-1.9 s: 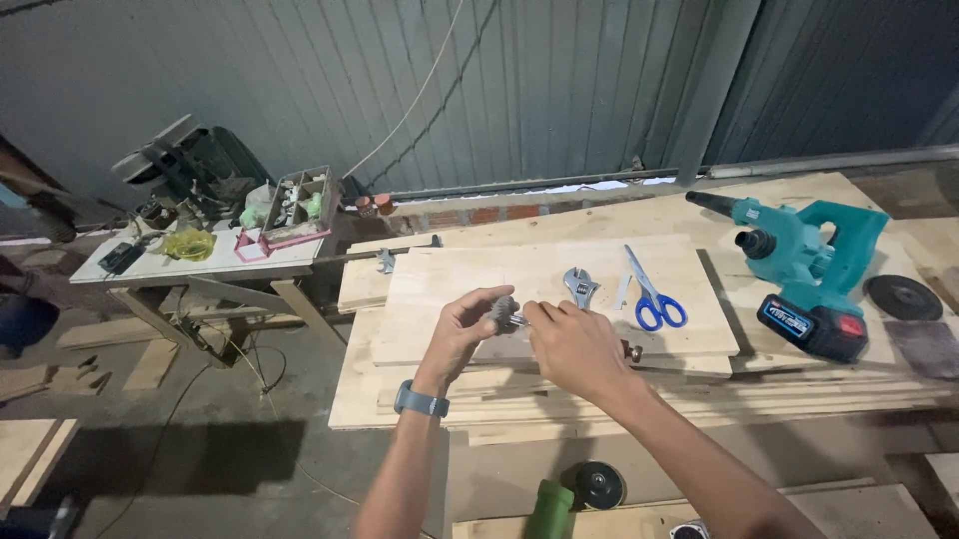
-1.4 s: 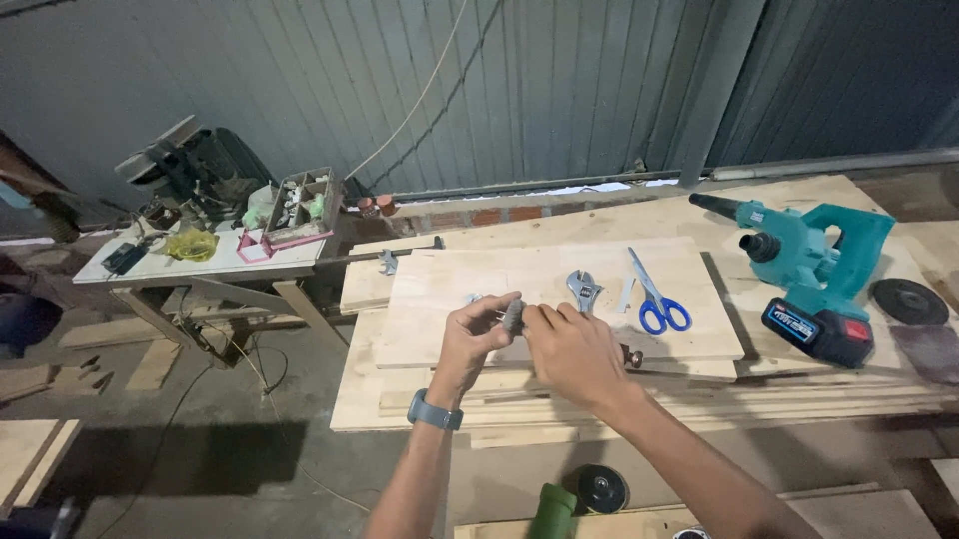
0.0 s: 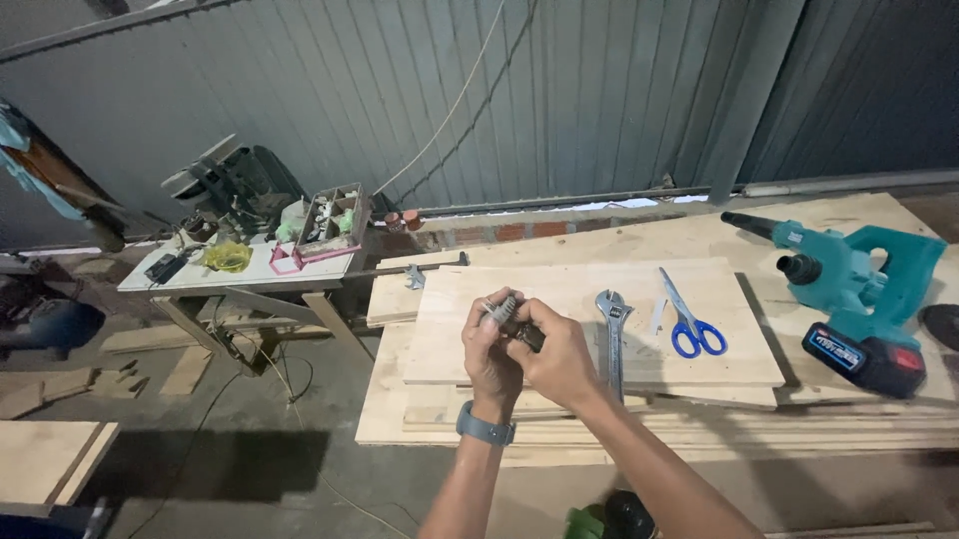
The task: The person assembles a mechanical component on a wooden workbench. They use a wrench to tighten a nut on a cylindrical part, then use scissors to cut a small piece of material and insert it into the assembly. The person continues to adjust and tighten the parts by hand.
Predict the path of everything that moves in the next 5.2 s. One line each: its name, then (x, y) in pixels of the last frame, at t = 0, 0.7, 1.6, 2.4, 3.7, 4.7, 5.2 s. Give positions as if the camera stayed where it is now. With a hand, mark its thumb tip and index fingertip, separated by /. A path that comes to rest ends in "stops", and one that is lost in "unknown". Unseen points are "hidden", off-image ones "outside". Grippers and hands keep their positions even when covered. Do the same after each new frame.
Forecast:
metal motor armature with fan: (514, 322) (539, 289) (541, 295) (537, 288) (536, 290) (551, 294) (544, 295)
adjustable wrench: (614, 344) (614, 344) (614, 344) (600, 306) (537, 253) (522, 248) (520, 258)
left hand: (493, 318)/(511, 296) (537, 282)/(547, 267) (550, 287)/(556, 271) (554, 291)/(526, 259) (541, 295)/(539, 278) (553, 304)/(545, 294) (550, 298)/(547, 309)
right hand: (513, 342)/(515, 330) (530, 303)/(549, 298) (585, 394)/(613, 347) (617, 322)/(602, 312) (541, 281)/(549, 276) (543, 271)/(561, 284) (541, 277)/(560, 291)

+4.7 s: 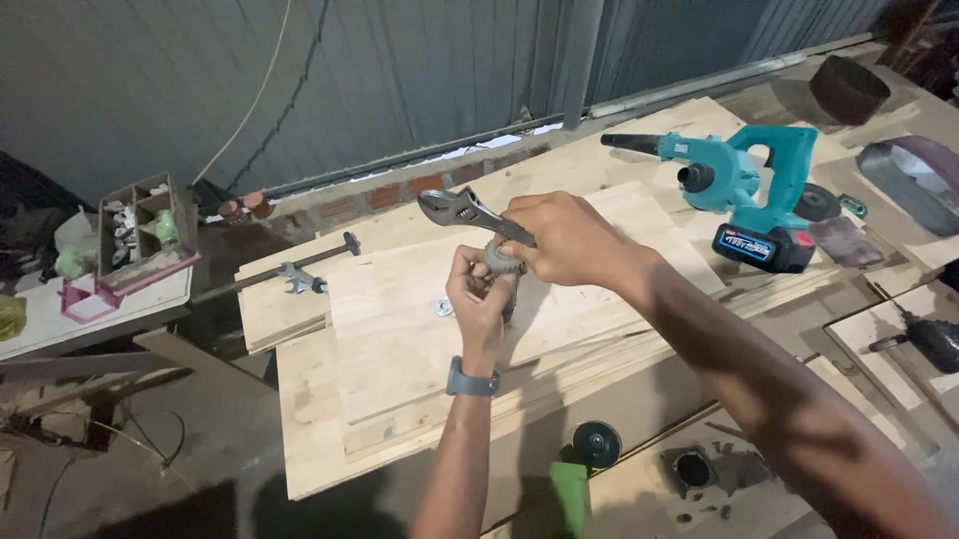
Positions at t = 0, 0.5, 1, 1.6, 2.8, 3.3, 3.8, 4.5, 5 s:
adjustable wrench: (501, 226) (505, 237) (505, 246) (503, 251) (638, 419) hidden hidden hidden (642, 517)
round silver flange nut: (445, 307) (445, 307) (445, 307) (445, 307) (445, 307) (445, 307) (445, 307) (483, 260) (521, 213)
left hand: (510, 278)/(496, 267) (508, 271)/(509, 286) (502, 274)/(505, 290) (500, 274)/(501, 292) (525, 286)/(506, 255) (527, 276)/(500, 249) (528, 269)/(499, 246) (531, 261)/(507, 238) (535, 263)/(504, 240)
right hand: (499, 244)/(526, 254) (503, 251)/(529, 263) (506, 251)/(524, 261) (512, 260)/(515, 261) (620, 437)/(618, 432) unknown

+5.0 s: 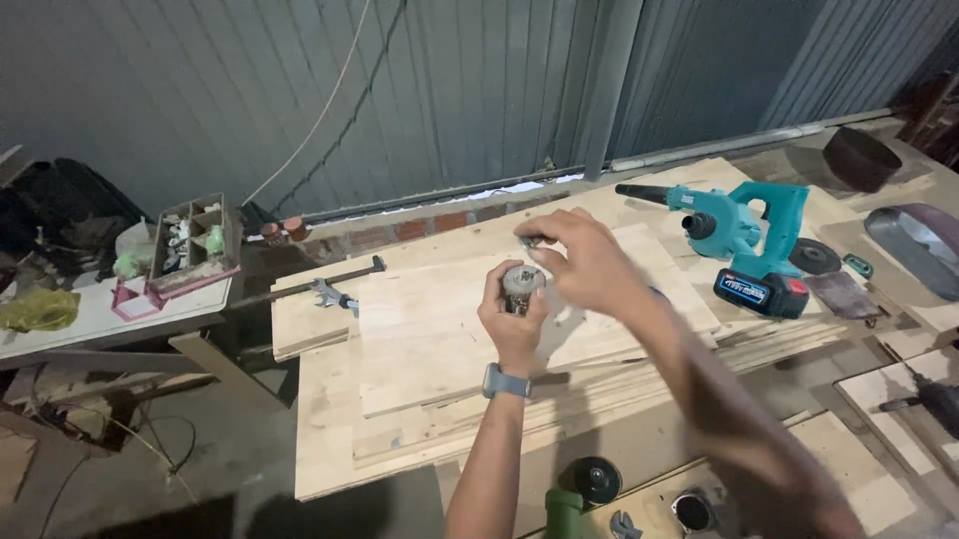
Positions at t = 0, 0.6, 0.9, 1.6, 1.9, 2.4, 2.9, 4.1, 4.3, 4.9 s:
metal motor armature with fan: (521, 289) (522, 289) (522, 286) (519, 286) (518, 287) (521, 291) (517, 294) (535, 301) (540, 301) (520, 292)
adjustable wrench: (625, 527) (625, 527) (625, 527) (625, 527) (625, 527) (625, 527) (625, 527) (625, 527) outside hidden
round silver flange nut: (532, 240) (524, 265) (526, 265) (531, 269) (528, 270) (527, 275) (522, 281) (523, 276) (528, 277) (518, 280)
right hand: (534, 252)/(512, 231) (530, 269)/(514, 258) (534, 268)/(515, 256) (531, 267)/(513, 253) (529, 266)/(509, 257) (533, 282)/(519, 263) (530, 285)/(515, 269) (642, 467)/(640, 452) outside unknown

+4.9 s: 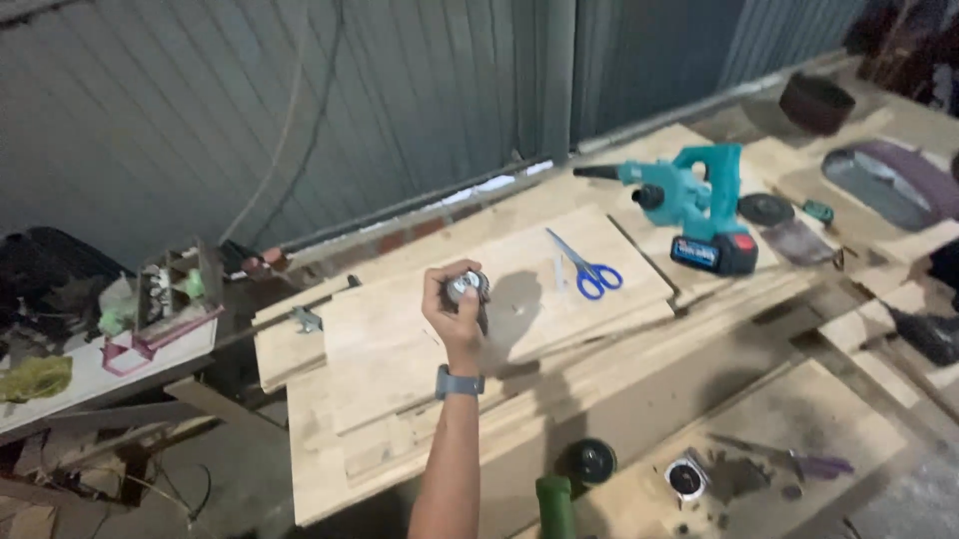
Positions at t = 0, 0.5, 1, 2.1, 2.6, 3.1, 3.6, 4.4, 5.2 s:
adjustable wrench: hidden hidden (565, 356) (512, 258) (532, 244) (522, 275) (506, 275) (526, 266) (476, 271)
round silver flange nut: (466, 283) (462, 275) (468, 277) (472, 276) (471, 267) stops
left hand: (473, 283)/(465, 274) (469, 274)/(465, 268) (471, 281)/(471, 272) (474, 278)/(472, 274) (473, 267)/(467, 270) (477, 264)/(472, 268) (475, 265)/(467, 267) (486, 267)/(472, 265) (492, 263)/(470, 267)

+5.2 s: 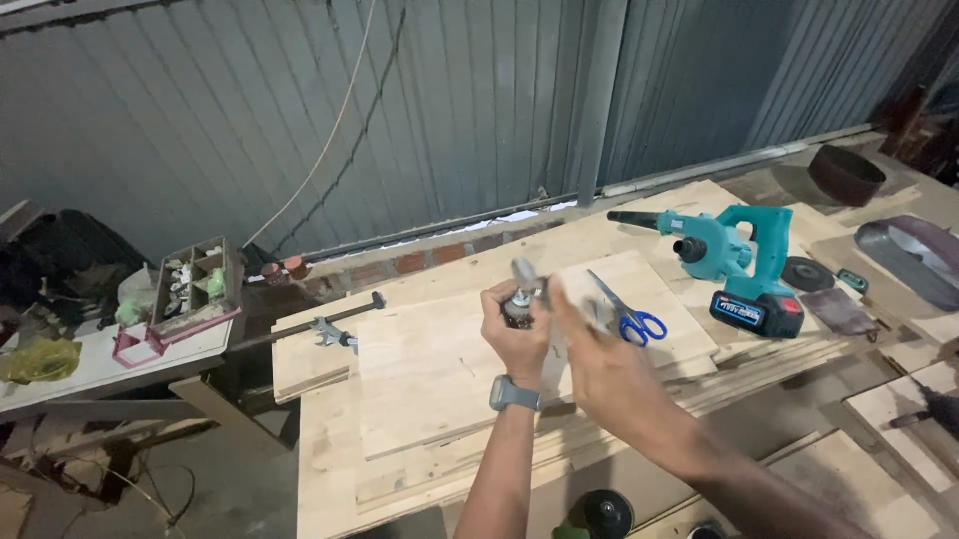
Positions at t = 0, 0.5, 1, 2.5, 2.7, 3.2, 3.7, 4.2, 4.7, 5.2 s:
metal motor armature with fan: (517, 311) (520, 309) (521, 308) (499, 310) (497, 308) (487, 309) (532, 331) (515, 338) (509, 338) (559, 434)
adjustable wrench: (545, 304) (549, 294) (573, 278) hidden hidden hidden hidden hidden hidden outside
round silver flange nut: (520, 299) (523, 295) (525, 295) (489, 273) (485, 270) (475, 274) (535, 311) (517, 325) (513, 324) (544, 384)
left hand: (537, 297)/(515, 298) (535, 292)/(517, 295) (535, 295)/(519, 299) (481, 271)/(483, 277) (471, 269)/(477, 272) (463, 274)/(476, 265) (539, 321)/(541, 291) (524, 353)/(519, 307) (514, 345)/(511, 305) (538, 399)/(532, 392)
right hand: (580, 349)/(552, 289) (574, 341)/(553, 283) (587, 305)/(569, 247) unknown

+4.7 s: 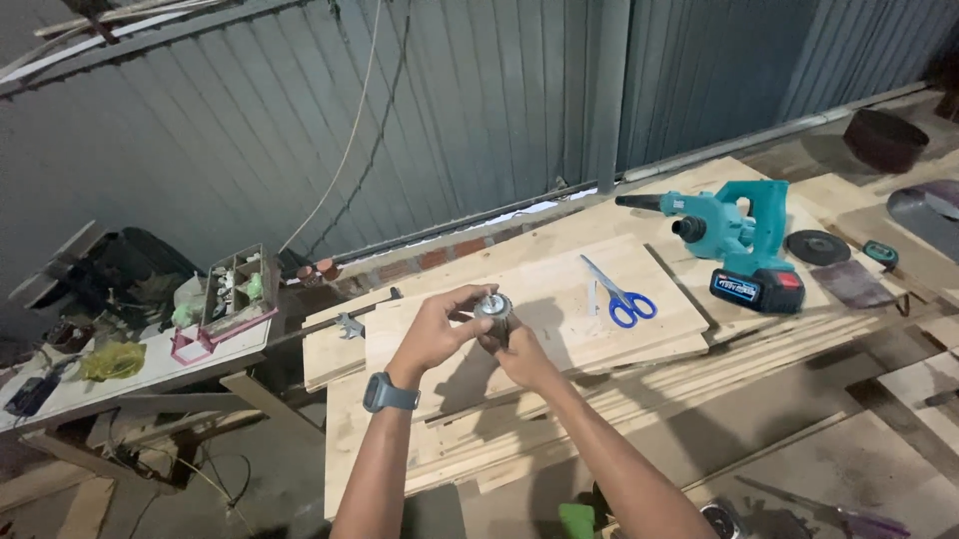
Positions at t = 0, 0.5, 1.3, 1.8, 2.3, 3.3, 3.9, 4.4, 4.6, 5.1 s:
metal motor armature with fan: (496, 319) (532, 402) (548, 431) (557, 422) (572, 423) (555, 454) (557, 453) (553, 462) (558, 447) (553, 456)
round silver flange nut: (493, 304) (512, 354) (465, 341) (468, 347) stops
left hand: (494, 323)/(494, 287) (509, 369)/(503, 363) (463, 348)/(462, 342) (471, 353)/(473, 334) (542, 426)/(551, 418) (530, 396)/(573, 403) (567, 441)/(583, 434) (555, 442)/(576, 440) (570, 407)/(577, 417) (552, 401)/(563, 416)
right hand: (483, 335)/(481, 328) (521, 406)/(505, 399) (546, 446)/(521, 436) (566, 427)/(566, 396) (575, 423)/(576, 397) (554, 446)/(535, 440) (548, 476)/(534, 470) (554, 485)/(537, 456) (549, 462)/(534, 443) (546, 464)/(537, 467)

